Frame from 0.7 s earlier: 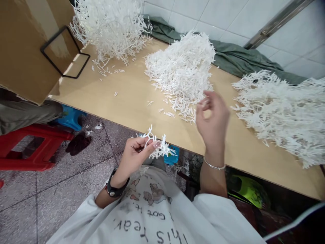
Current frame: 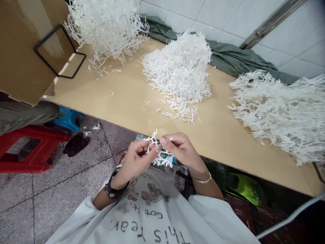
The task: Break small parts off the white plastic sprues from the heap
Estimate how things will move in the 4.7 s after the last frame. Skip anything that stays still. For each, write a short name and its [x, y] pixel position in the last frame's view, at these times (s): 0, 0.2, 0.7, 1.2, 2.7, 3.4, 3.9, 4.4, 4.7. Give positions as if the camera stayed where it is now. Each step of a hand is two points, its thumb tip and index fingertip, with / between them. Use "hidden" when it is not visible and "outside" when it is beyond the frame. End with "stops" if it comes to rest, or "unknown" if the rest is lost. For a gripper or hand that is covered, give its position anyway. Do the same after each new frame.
white branched plastic sprue: [158, 149] [152, 152] [150, 144] [145, 138] [138, 149] [145, 131] [147, 138] [146, 133] [149, 133]
left hand: [162, 148]/[148, 158] [153, 146]/[145, 159] [152, 140]/[149, 153] [141, 137]/[141, 147] [135, 146]/[137, 157] [144, 125]/[146, 139] [151, 137]/[154, 146] [145, 128]/[148, 141] [146, 124]/[150, 136]
right hand: [165, 136]/[173, 148] [226, 102]/[217, 119] [162, 146]/[160, 152] [199, 107]/[202, 106] unknown

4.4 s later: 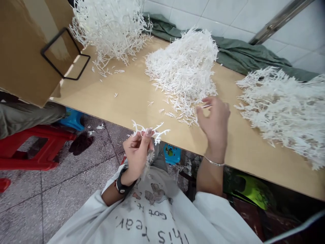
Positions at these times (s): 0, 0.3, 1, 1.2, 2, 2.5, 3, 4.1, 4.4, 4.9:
white branched plastic sprue: [148, 136] [152, 135] [125, 132] [133, 131] [140, 141] [130, 135] [128, 143] [106, 172] [117, 175] [122, 169]
left hand: [147, 131]/[150, 143] [149, 127]/[152, 138] [119, 119]/[123, 130] [133, 123]/[135, 135] [144, 130]/[149, 136] [125, 119]/[136, 125] [112, 116]/[132, 116] unknown
right hand: [203, 106]/[205, 105] [197, 105]/[197, 118] [160, 159]/[165, 170] [189, 117]/[195, 119] [149, 162]/[151, 170] [186, 134]/[192, 149] [147, 165]/[147, 144] [140, 156]/[141, 162] [203, 145]/[181, 151] [154, 173]/[140, 151]

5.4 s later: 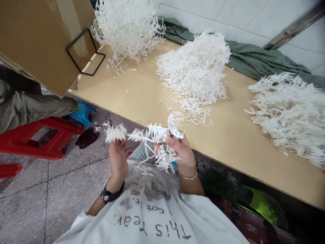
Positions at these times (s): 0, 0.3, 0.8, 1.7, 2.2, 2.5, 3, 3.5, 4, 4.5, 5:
white branched plastic sprue: [150, 141] [150, 140] [142, 139] [129, 142] [134, 143] [133, 140] [146, 145] [146, 140] [145, 138] [152, 144] [153, 137]
left hand: [114, 138]/[120, 136] [124, 156]/[139, 151] [145, 137]/[153, 136] [144, 146]/[153, 146] [137, 138]/[142, 160] [147, 139]/[149, 143] [154, 136]/[159, 147] [164, 148]/[158, 149] [162, 145]/[157, 149] [167, 150]/[162, 153] [173, 143]/[165, 148]
right hand: [166, 139]/[157, 147] [163, 140]/[156, 138] [155, 144]/[154, 136] [148, 148]/[149, 138] [161, 137]/[165, 148] [168, 135]/[166, 150] [171, 134]/[168, 147] [164, 133]/[162, 144] [160, 143]/[162, 150] [182, 136]/[178, 151] [240, 121]/[224, 140]

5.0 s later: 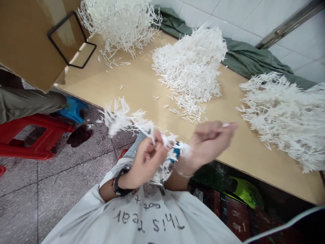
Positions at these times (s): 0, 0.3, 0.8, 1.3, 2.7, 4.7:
white branched plastic sprue: [150, 138] [144, 131] [146, 131] [151, 139] [139, 151] [127, 157]
left hand: [171, 143]/[162, 148] [162, 133]/[159, 135] [163, 132]/[157, 140] [168, 141]/[161, 148] [155, 137]/[156, 144] [157, 163]/[142, 179]
right hand: [238, 121]/[220, 139] [209, 100]/[210, 100] [162, 136]/[168, 145] [182, 136]/[174, 151] [314, 121]/[271, 138] [253, 111]/[240, 139]

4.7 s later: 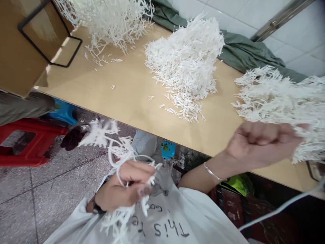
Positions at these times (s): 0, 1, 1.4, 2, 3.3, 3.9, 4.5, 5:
white branched plastic sprue: [122, 169] [119, 156] [131, 149] [158, 153] [146, 165] [133, 141] [138, 141] [124, 115]
left hand: [155, 176]/[140, 192] [154, 147]/[149, 149] [160, 149]/[153, 160] [191, 154]/[185, 166] [175, 172]/[167, 182] [163, 130]/[161, 135] [166, 128]/[163, 132] [138, 94]/[136, 107]
right hand: [259, 114]/[242, 142] [159, 139]/[157, 148] [165, 139]/[172, 155] [222, 120]/[224, 147] unknown

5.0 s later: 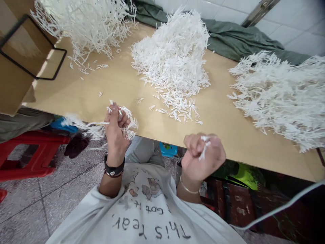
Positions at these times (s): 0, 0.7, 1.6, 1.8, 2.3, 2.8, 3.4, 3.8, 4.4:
white branched plastic sprue: [108, 124] [122, 135] [144, 159] [134, 154] [134, 145] [136, 141] [136, 143] [148, 153] [144, 149]
left hand: [119, 101]/[119, 113] [148, 121]/[148, 125] [158, 138]/[153, 146] [144, 128]/[137, 143] [132, 134]/[140, 132] [138, 133]/[150, 119] [159, 146]/[155, 137] [166, 159]/[160, 165] [163, 150]/[168, 148]
right hand: [214, 132]/[200, 151] [176, 110]/[170, 124] [188, 160]/[186, 169] [190, 166]/[181, 178] [175, 109]/[182, 109] [180, 115]/[174, 124] [161, 134]/[168, 148] [167, 138]/[172, 152] [195, 127]/[189, 145]

